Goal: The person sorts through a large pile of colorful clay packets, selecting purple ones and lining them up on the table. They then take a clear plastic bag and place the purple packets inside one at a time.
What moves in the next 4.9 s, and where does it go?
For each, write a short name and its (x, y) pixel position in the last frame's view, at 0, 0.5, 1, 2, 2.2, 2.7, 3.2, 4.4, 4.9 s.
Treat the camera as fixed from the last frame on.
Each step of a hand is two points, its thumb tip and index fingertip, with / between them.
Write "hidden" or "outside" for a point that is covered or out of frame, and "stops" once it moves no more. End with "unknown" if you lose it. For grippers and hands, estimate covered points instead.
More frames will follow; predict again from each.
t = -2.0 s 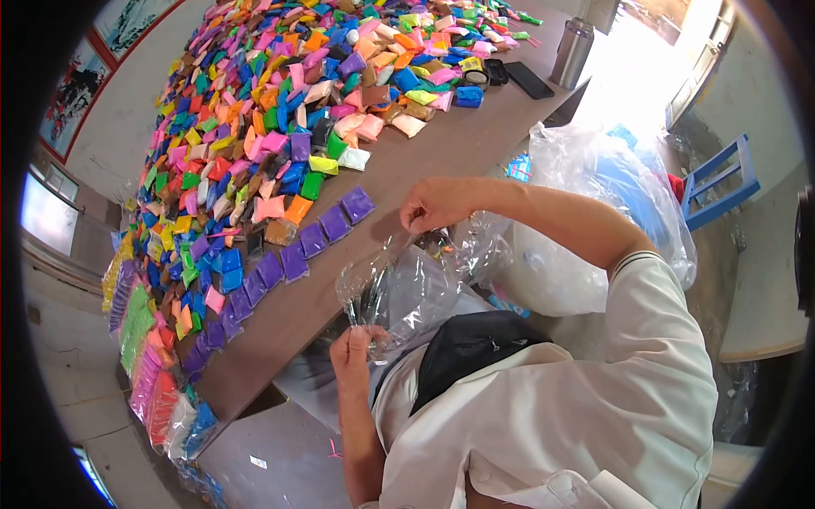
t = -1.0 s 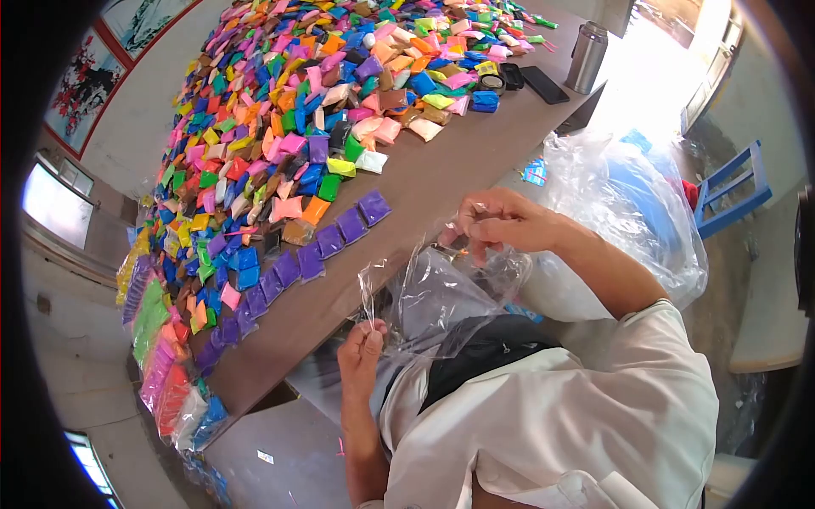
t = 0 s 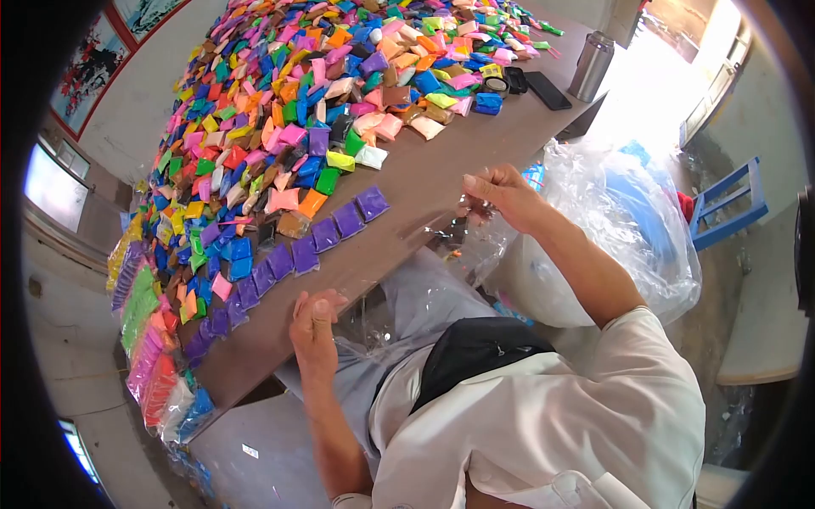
clear plastic bag: (407, 261) (362, 281) (348, 271) (337, 267) (336, 263) (355, 270) (337, 276) (340, 274) (350, 267)
left hand: (318, 300)/(338, 305) (281, 305)/(306, 315) (286, 297)/(305, 308) (300, 309)/(302, 306) (299, 311)/(301, 304) (302, 310)/(302, 303) (300, 314)/(300, 309) (293, 313)/(295, 306) (295, 320)/(299, 312)
right hand: (466, 181)/(464, 202) (447, 216)/(439, 196) (367, 330)/(357, 318) (336, 340)/(318, 323) (335, 343)/(320, 327) (419, 277)/(408, 258) (375, 319)/(359, 301) (401, 293)/(392, 271) (367, 166)/(362, 159)

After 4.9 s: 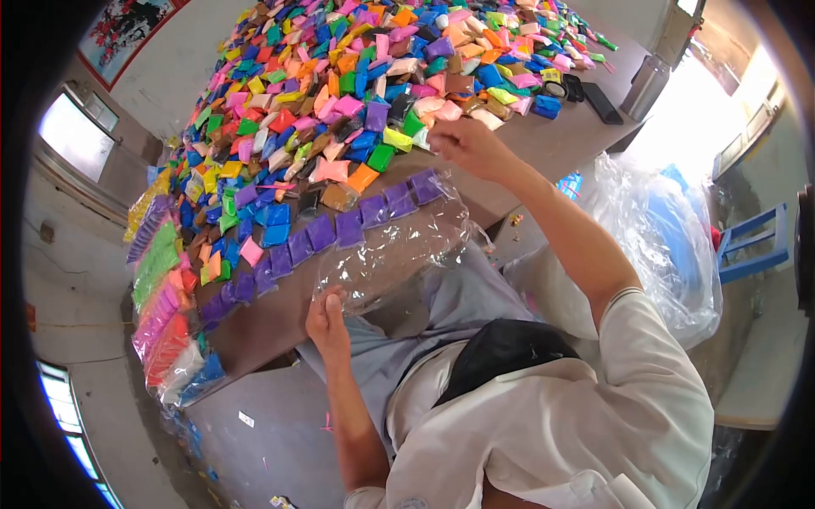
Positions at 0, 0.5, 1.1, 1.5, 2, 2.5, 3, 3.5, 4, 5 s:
clear plastic bag: (397, 248) (403, 254) (402, 257) (395, 247) (412, 217) (398, 235) (393, 214) (405, 236) (400, 224) (404, 236)
small stack of purple clay packets: (427, 186) (423, 185) (401, 196) (443, 137) (359, 231) (373, 270) (361, 248) (377, 270) (370, 258) (355, 280)
left hand: (332, 296)/(336, 288) (336, 298)/(339, 292) (335, 294)/(340, 290) (326, 288)/(334, 283) (335, 270)/(341, 266) (330, 266)/(338, 262) (350, 275)/(346, 268) (338, 266)/(341, 262) (356, 273)/(349, 265) (330, 272)/(335, 272)
right hand: (433, 149)/(428, 141) (426, 205)/(410, 172) (409, 215)/(394, 185) (447, 143)/(442, 124) (350, 240)/(360, 227) (367, 280)/(374, 260) (353, 247)/(362, 242) (371, 277)/(377, 264) (360, 254)/(358, 251) (350, 260)/(348, 269)

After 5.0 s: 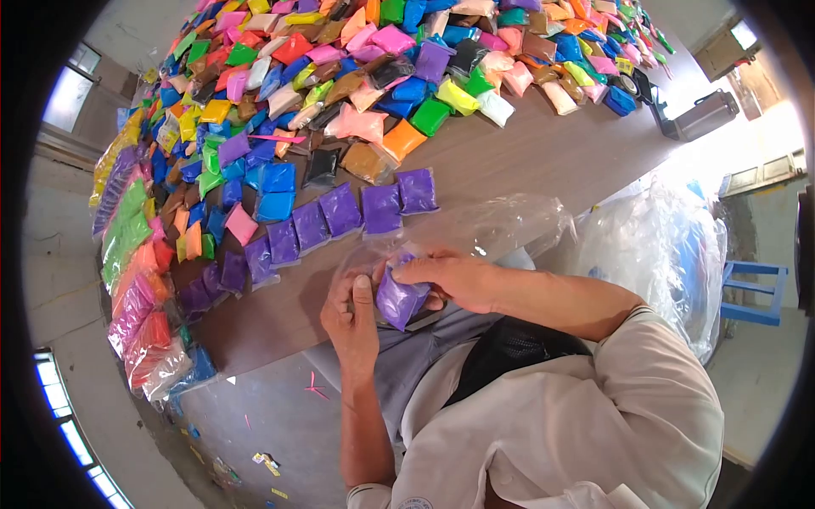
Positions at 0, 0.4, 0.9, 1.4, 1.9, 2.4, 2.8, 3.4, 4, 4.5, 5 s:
clear plastic bag: (465, 239) (466, 228) (459, 210) (447, 213) (438, 201) (436, 205) (438, 197) (447, 216) (442, 217) (438, 218) (439, 225)
small stack of purple clay packets: (401, 296) (410, 284) (418, 259) (406, 266) (401, 274) (381, 278) (387, 280) (386, 286) (388, 281) (396, 277) (392, 273)
left hand: (363, 279)/(366, 275) (371, 285)/(368, 278) (370, 277)/(374, 282) (370, 277)/(371, 270) (367, 276)/(370, 269) (360, 274)/(367, 269) (362, 278)/(367, 272) (360, 283)/(366, 277) (357, 279)/(366, 273) (385, 271)/(375, 268) (379, 271)/(375, 270)
right hand: (396, 271)/(389, 277) (414, 249)/(403, 257) (419, 264)/(416, 239) (401, 273)/(397, 249) (395, 288)/(400, 267) (387, 274)/(383, 252) (417, 292)/(398, 260) (415, 284)/(388, 262) (421, 288)/(418, 267) (438, 304)/(433, 277) (435, 299)/(426, 287)

